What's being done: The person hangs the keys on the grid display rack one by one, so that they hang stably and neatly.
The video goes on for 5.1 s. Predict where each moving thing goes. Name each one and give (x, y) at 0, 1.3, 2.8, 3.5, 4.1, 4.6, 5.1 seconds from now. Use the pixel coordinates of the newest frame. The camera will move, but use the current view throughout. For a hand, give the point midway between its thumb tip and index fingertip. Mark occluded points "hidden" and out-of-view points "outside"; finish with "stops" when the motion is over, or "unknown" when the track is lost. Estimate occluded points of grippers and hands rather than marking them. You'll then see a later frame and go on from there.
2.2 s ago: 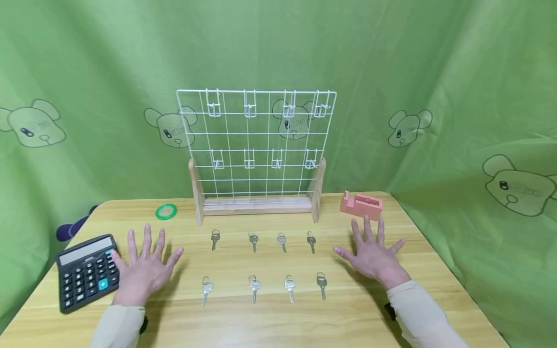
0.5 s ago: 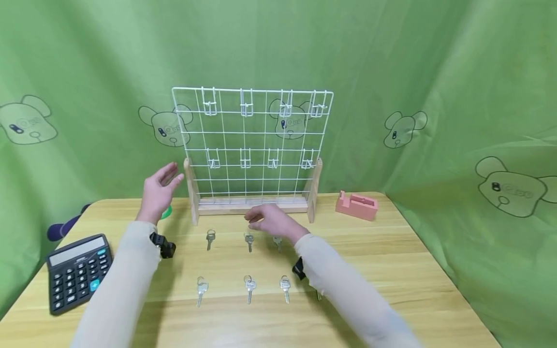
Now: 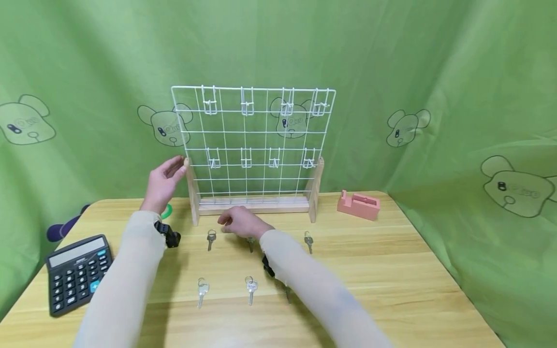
metal key with ring: (211, 239) (211, 244) (215, 189) (217, 166) (213, 140) (210, 122) (210, 121)
right hand: (235, 225) (232, 230) (230, 182) (231, 157) (227, 128) (225, 108) (226, 108)

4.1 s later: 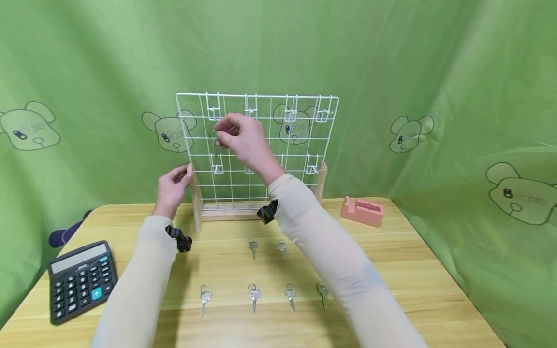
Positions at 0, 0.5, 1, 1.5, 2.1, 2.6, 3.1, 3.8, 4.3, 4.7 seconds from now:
metal key with ring: (217, 146) (214, 127) stops
right hand: (231, 133) (229, 114) (230, 114) (237, 135) (259, 196) (268, 222) (267, 235) (267, 238) (267, 234) (269, 229)

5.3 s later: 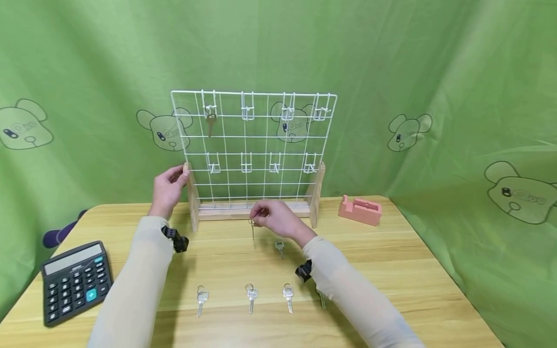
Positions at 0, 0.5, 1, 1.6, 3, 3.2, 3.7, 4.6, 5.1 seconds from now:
metal key with ring: (252, 228) (251, 214) (250, 198) (244, 173) (244, 123) stops
right hand: (267, 219) (267, 205) (267, 188) (262, 161) (266, 111) (265, 112) (268, 122) (282, 179) (292, 200)

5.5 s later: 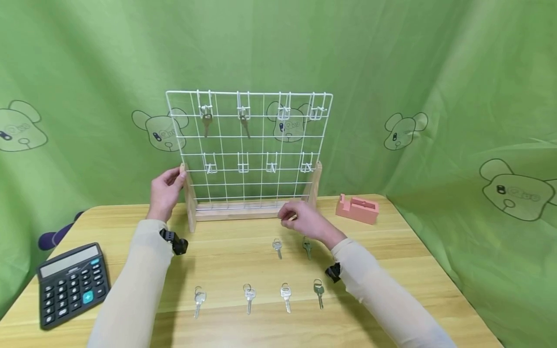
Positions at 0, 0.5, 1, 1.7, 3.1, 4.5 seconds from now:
metal key with ring: (278, 247) (278, 247) (277, 248) (278, 247) (276, 235) (281, 195)
right hand: (293, 220) (294, 235) (290, 240) (290, 241) (290, 227) (298, 185)

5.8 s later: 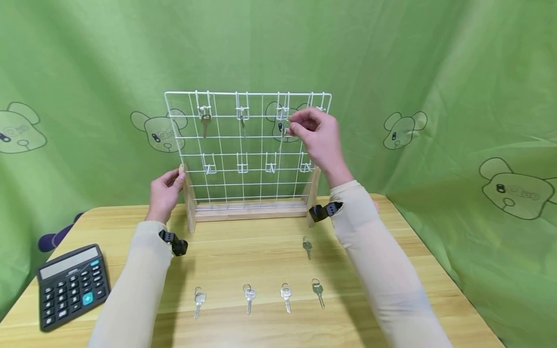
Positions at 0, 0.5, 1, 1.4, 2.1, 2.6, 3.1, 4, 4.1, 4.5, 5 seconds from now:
metal key with ring: (307, 246) (307, 246) (307, 246) (307, 246) (307, 246) (307, 246) (307, 246) (307, 246) (307, 247) (306, 245) (300, 235)
right hand: (305, 124) (306, 113) (306, 116) (307, 133) (313, 179) (319, 205) (320, 225) (319, 238) (319, 238) (318, 234) (315, 227)

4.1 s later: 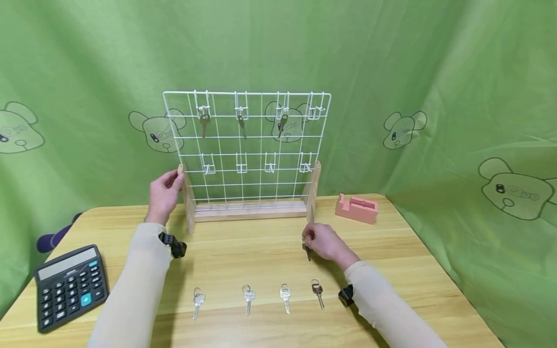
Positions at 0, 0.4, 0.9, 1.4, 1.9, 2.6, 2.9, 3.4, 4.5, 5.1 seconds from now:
metal key with ring: (306, 247) (306, 245) (299, 235) (302, 221) (307, 203) (311, 179) (313, 163) (319, 147) (322, 124) (317, 125)
right hand: (318, 238) (317, 235) (314, 227) (317, 211) (323, 192) (327, 167) (331, 153) (336, 134) (340, 114) (338, 114)

